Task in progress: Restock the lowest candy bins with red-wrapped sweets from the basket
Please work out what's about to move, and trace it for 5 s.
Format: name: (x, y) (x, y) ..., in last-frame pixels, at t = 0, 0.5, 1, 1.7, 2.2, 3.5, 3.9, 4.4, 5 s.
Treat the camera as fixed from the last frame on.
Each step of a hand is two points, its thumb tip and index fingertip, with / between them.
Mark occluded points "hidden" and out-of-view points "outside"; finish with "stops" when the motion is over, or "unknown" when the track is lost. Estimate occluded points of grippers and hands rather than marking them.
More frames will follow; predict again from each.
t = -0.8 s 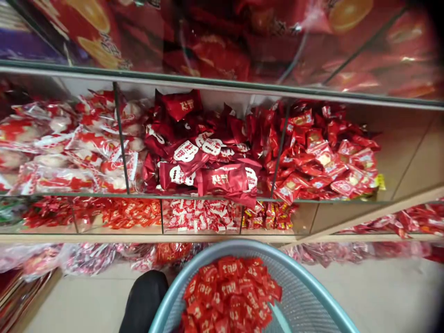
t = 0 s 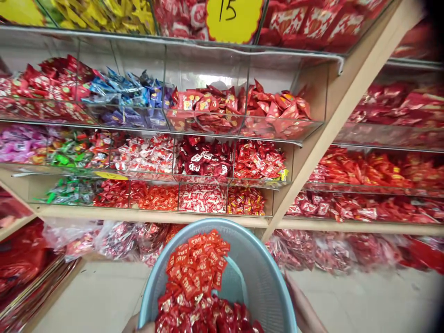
light blue plastic basket: (219, 294) (206, 297) (207, 298) (207, 298) (208, 292) (201, 291) (208, 284) (205, 288) (206, 293)
right hand: (277, 273)/(267, 268) (253, 256)/(250, 243) (242, 241)/(240, 231) (235, 237)/(230, 226) (195, 241)/(203, 239) (231, 230)/(229, 229) (217, 210)/(216, 207) (213, 199)/(206, 195) (208, 203)/(204, 195)

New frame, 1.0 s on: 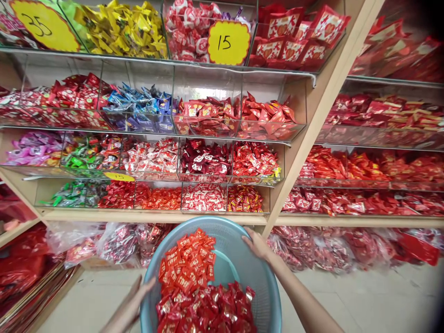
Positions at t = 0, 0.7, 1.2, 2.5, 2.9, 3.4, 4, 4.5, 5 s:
light blue plastic basket: (212, 289) (212, 290) (212, 285) (205, 284) (212, 277) (210, 280) (211, 285) (210, 288) (211, 291)
bunch of red-and-white wrapped sweets: hidden hidden hidden hidden hidden hidden (210, 200) (205, 249) (204, 253)
left hand: (155, 264)/(152, 262) (188, 223)/(183, 225) (182, 228)/(176, 230) (174, 230)/(167, 239) (190, 221)/(184, 224) stops
right hand: (243, 236)/(241, 227) (236, 232)/(231, 222) (198, 238)/(205, 236) (232, 226)/(231, 226) (219, 206)/(217, 204) (215, 198)/(208, 195) (210, 200)/(206, 193) (202, 250)/(203, 247) (202, 252)/(209, 247)

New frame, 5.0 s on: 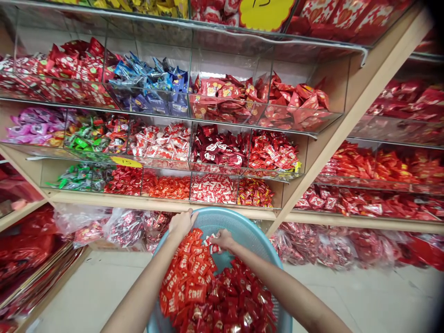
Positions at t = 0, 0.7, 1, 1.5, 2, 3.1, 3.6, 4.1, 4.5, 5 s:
light blue plastic basket: (219, 281) (219, 281) (219, 279) (220, 278) (216, 275) (218, 274) (221, 277) (223, 263) (225, 255) (226, 253)
bunch of red-and-white wrapped sweets: hidden hidden hidden hidden hidden (219, 189) (214, 219) (219, 226) stops
left hand: (198, 212)/(192, 214) (198, 212)/(192, 214) (198, 212)/(191, 214) (198, 212)/(192, 214) (197, 212)/(191, 214) (198, 213)/(191, 214) (200, 213)/(193, 214) (206, 209)/(199, 209) (208, 207)/(201, 208) (208, 206)/(202, 207)

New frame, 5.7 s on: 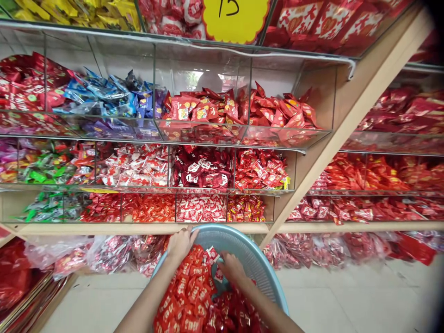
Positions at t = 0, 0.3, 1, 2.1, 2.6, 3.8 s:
light blue plastic basket: (217, 292) (217, 297) (213, 295) (214, 287) (212, 284) (211, 274)
right hand: (220, 260)/(219, 257) (256, 261)/(257, 247) unknown

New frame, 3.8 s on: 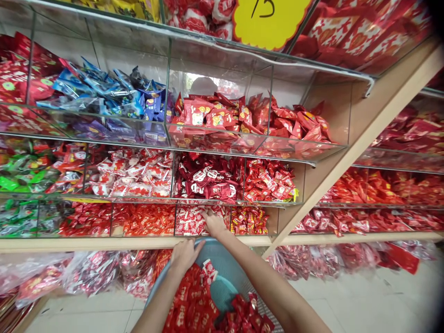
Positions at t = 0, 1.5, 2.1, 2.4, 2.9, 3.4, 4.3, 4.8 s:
light blue plastic basket: (215, 298) (219, 313) (219, 315) stops
bunch of red-and-white wrapped sweets: (205, 216) (206, 269) (209, 267) (209, 268) (205, 266) (208, 270) stops
right hand: (208, 224)/(203, 215) (203, 270)/(206, 269) (210, 266)/(212, 268) (214, 266)/(213, 269) (209, 263)/(203, 258) (208, 232)/(213, 214) (211, 224)/(211, 215) (212, 218)/(211, 208)

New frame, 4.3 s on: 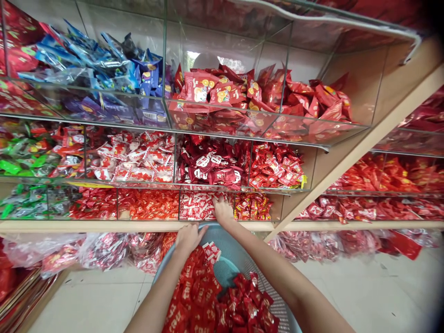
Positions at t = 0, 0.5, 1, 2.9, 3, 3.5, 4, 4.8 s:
bunch of red-and-white wrapped sweets: hidden (218, 200) (215, 217) hidden (223, 269) (223, 272) (221, 276) (221, 276)
right hand: (214, 209)/(214, 201) (215, 204)/(214, 194) (212, 221)/(212, 214) unknown

